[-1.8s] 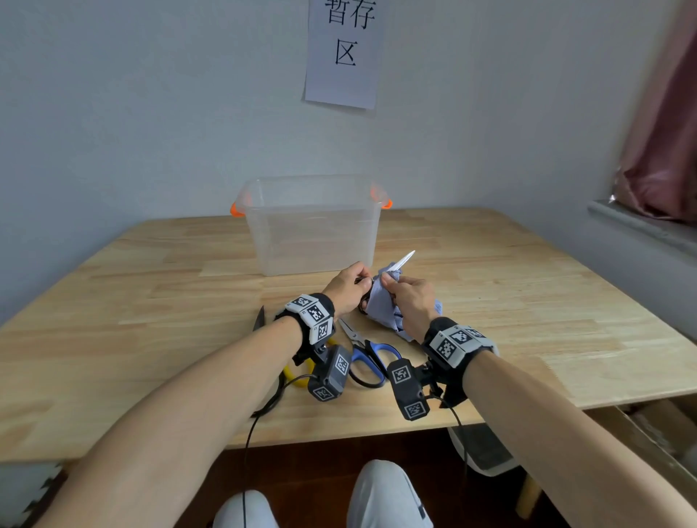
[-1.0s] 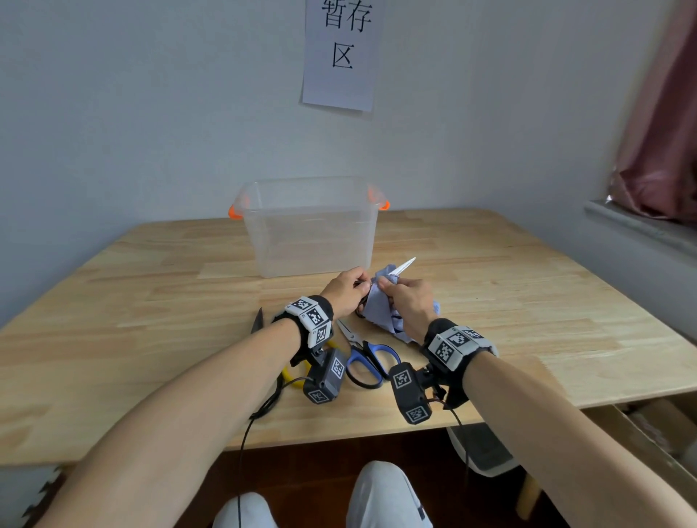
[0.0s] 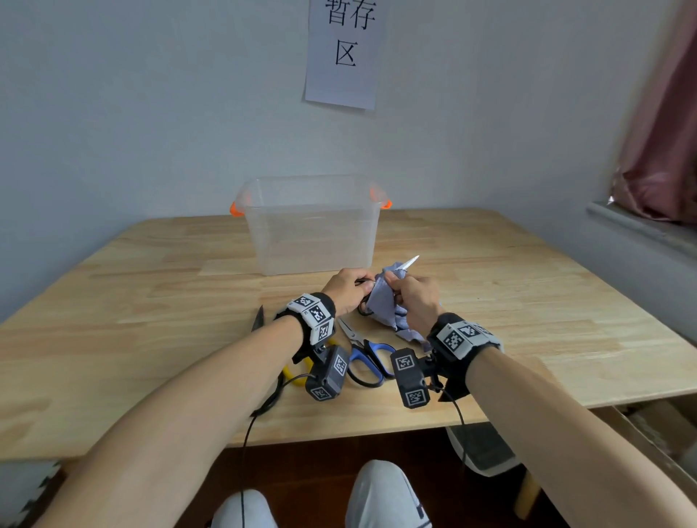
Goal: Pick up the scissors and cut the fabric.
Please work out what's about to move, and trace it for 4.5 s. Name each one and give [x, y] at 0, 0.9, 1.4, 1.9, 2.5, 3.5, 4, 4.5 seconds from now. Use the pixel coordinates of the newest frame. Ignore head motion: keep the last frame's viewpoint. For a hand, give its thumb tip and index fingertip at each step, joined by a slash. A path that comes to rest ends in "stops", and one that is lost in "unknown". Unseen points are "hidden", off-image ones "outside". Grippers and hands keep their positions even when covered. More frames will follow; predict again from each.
small black-handled scissors: [382, 278] [382, 281] [379, 284] [375, 287] [367, 288] [372, 286] [366, 292] [361, 292]
left hand: [369, 282]/[375, 287] [372, 280]/[374, 288] [368, 277]/[369, 289] [364, 278]/[365, 290] [355, 278]/[356, 290] [364, 280]/[367, 293] [359, 282]/[361, 295] [353, 283]/[356, 296]

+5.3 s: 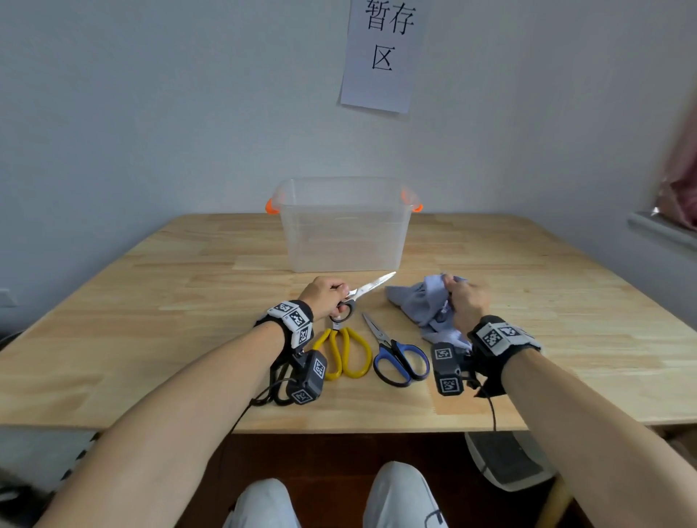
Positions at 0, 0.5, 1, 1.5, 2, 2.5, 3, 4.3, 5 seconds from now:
small black-handled scissors: [356, 293] [382, 279] [387, 277] [398, 278] [398, 280] [398, 286] [398, 286] [397, 289] [390, 287]
light blue fabric cloth: [428, 306] [409, 307] [405, 308] [409, 312] [410, 312] [410, 313] [411, 312] [412, 310] [406, 309]
left hand: [344, 287]/[345, 299] [366, 276]/[368, 287] [373, 275]/[378, 286] [384, 274]/[390, 284] [383, 277]/[391, 285] [385, 282]/[390, 294] [386, 281]/[391, 291] [386, 285]/[393, 294] [379, 284]/[383, 293]
right hand: [443, 275]/[442, 284] [408, 286]/[411, 293] [404, 276]/[403, 276] [391, 287]/[391, 290] [391, 287]/[389, 292] [395, 286]/[393, 297] [398, 286]/[400, 296] [404, 285]/[406, 296] [402, 281]/[405, 293]

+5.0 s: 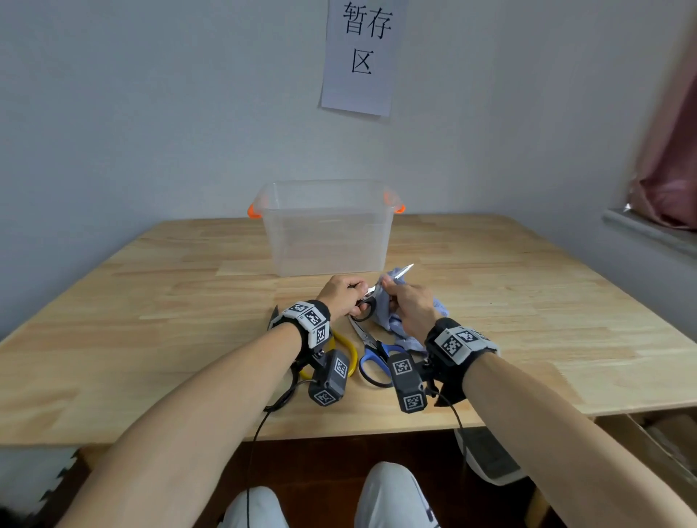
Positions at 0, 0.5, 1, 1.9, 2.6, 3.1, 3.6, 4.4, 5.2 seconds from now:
left hand: [364, 286]/[367, 295] [363, 290]/[369, 295] [361, 290]/[363, 298] [361, 292]/[362, 301] [344, 296]/[346, 302] [355, 283]/[362, 290] [361, 284]/[365, 295] [362, 285]/[367, 300] [371, 289]/[377, 299]
right hand: [387, 282]/[389, 294] [397, 275]/[396, 287] [390, 276]/[387, 295] [399, 275]/[400, 291] [411, 272]/[406, 284] [399, 284]/[398, 290] [408, 271]/[399, 278] [387, 277]/[392, 286] [398, 279]/[404, 290]

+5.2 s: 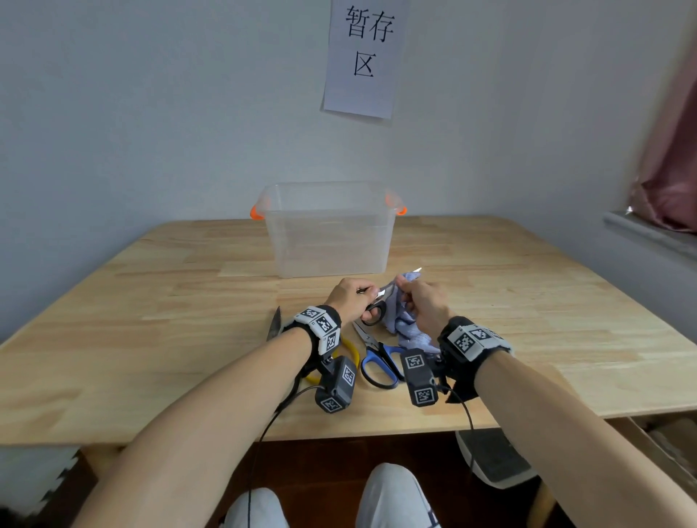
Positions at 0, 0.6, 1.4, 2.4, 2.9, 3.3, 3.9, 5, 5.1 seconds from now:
small black-handled scissors: [381, 294] [375, 295] [376, 296] [374, 274] [377, 275] [377, 279] [369, 280] [377, 278] [377, 277]
left hand: [373, 290]/[379, 300] [367, 289]/[374, 297] [365, 290]/[373, 297] [362, 275]/[363, 288] [369, 275]/[372, 280] [367, 281]/[372, 283] [375, 286]/[363, 291] [391, 293]/[366, 288] [392, 293]/[365, 289]
right hand: [399, 280]/[405, 292] [401, 277]/[404, 289] [403, 278]/[402, 288] [387, 287]/[386, 300] [382, 296]/[382, 303] [381, 299]/[381, 308] [386, 296]/[386, 305] [402, 280]/[387, 289] [406, 280]/[391, 287]

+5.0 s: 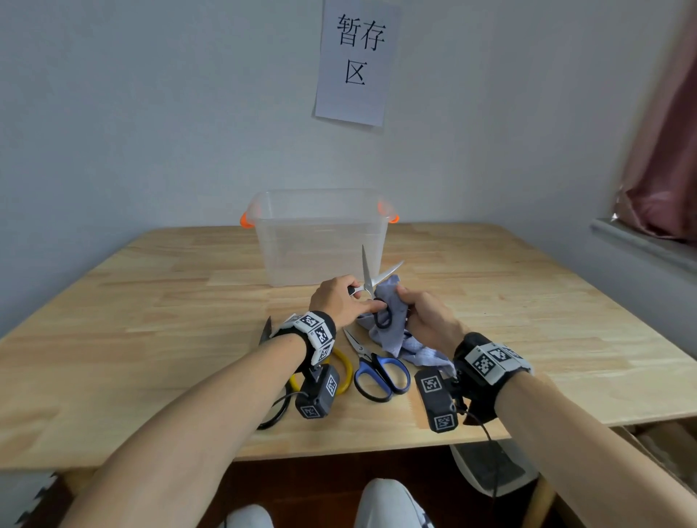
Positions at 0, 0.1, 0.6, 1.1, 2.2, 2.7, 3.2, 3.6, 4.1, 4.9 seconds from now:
small black-handled scissors: [370, 287] [370, 287] [372, 291] [376, 292] [373, 296] stops
left hand: [385, 304]/[359, 299] [385, 303]/[358, 299] [389, 311]/[364, 302] [396, 313]/[371, 308] [391, 315]/[356, 312] [391, 319]/[369, 312] [395, 318]/[368, 316] [396, 317]/[359, 313] stops
right hand: [396, 289]/[380, 299] [399, 290]/[385, 296] [383, 292]/[379, 295] [384, 287]/[368, 298] [382, 305]/[372, 304] [375, 294]/[372, 309] [380, 293]/[374, 308] [380, 291]/[377, 306] [387, 284]/[391, 308] [382, 287]/[382, 309]

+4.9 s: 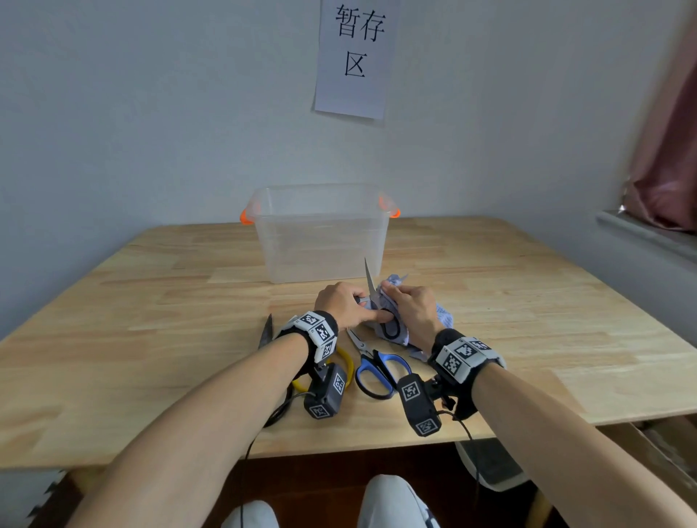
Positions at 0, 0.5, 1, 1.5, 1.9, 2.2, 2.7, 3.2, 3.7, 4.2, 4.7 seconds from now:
right hand: [382, 283]/[383, 306] [376, 296]/[375, 317] [382, 287]/[382, 311] [384, 286]/[385, 312] [380, 290]/[376, 306] [374, 301]/[376, 316] [379, 292]/[381, 308] [380, 293]/[385, 306] [381, 290]/[379, 301] [376, 298]/[376, 307] [387, 289]/[384, 299]

